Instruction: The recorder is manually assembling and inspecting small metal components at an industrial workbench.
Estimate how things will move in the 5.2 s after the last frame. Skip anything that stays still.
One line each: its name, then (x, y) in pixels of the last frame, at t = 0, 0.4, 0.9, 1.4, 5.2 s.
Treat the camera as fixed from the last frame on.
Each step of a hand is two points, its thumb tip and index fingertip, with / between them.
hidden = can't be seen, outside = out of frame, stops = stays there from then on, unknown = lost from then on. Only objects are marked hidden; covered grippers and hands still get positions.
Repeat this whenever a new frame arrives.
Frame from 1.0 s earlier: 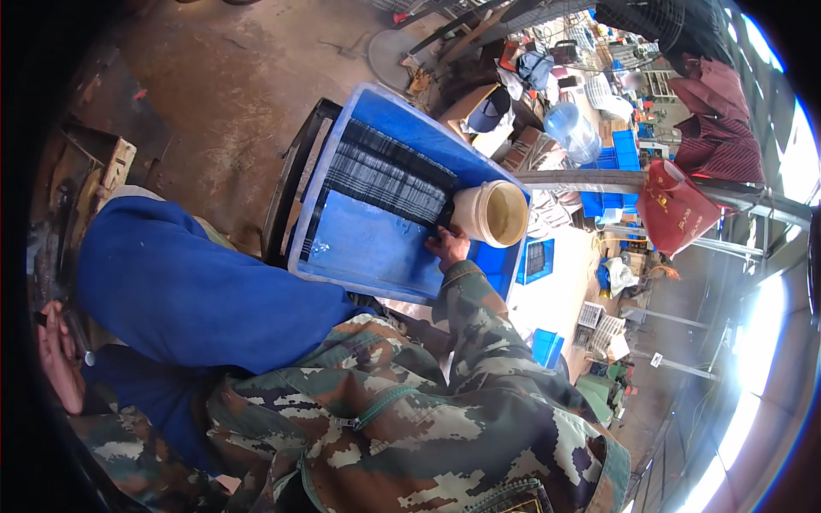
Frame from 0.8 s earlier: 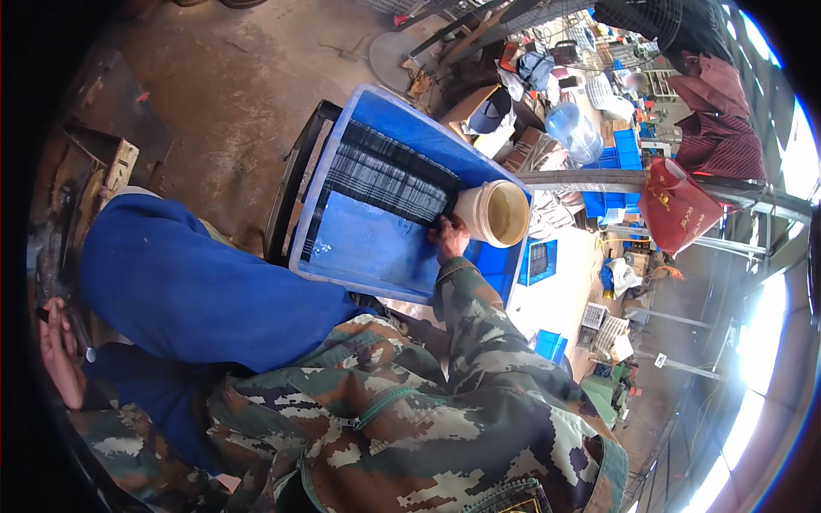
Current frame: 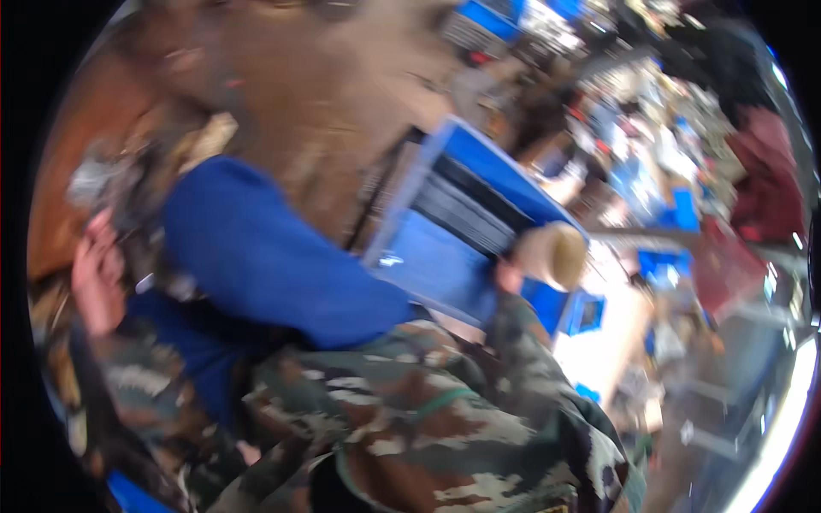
left hand: (98, 233)/(102, 214) (53, 318)/(59, 270) (117, 420)/(109, 402) unknown
right hand: (495, 257)/(501, 248) (477, 215)/(482, 197) (114, 191)/(98, 173) (129, 286)/(117, 281) (183, 158)/(159, 143)

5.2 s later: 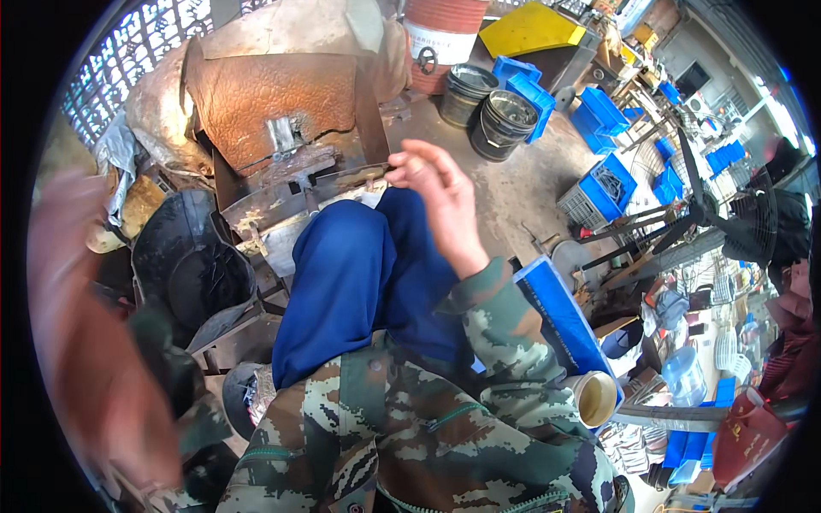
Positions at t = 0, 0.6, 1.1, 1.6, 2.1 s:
left hand: (174, 290)/(152, 193) (354, 184)/(359, 183) (348, 192)/(360, 180) (357, 201)/(361, 191) (348, 216)/(351, 209)
right hand: (424, 164)/(411, 148) (484, 257)/(487, 254) (470, 283)/(474, 276) (468, 290)/(471, 280) (464, 298)/(466, 287)

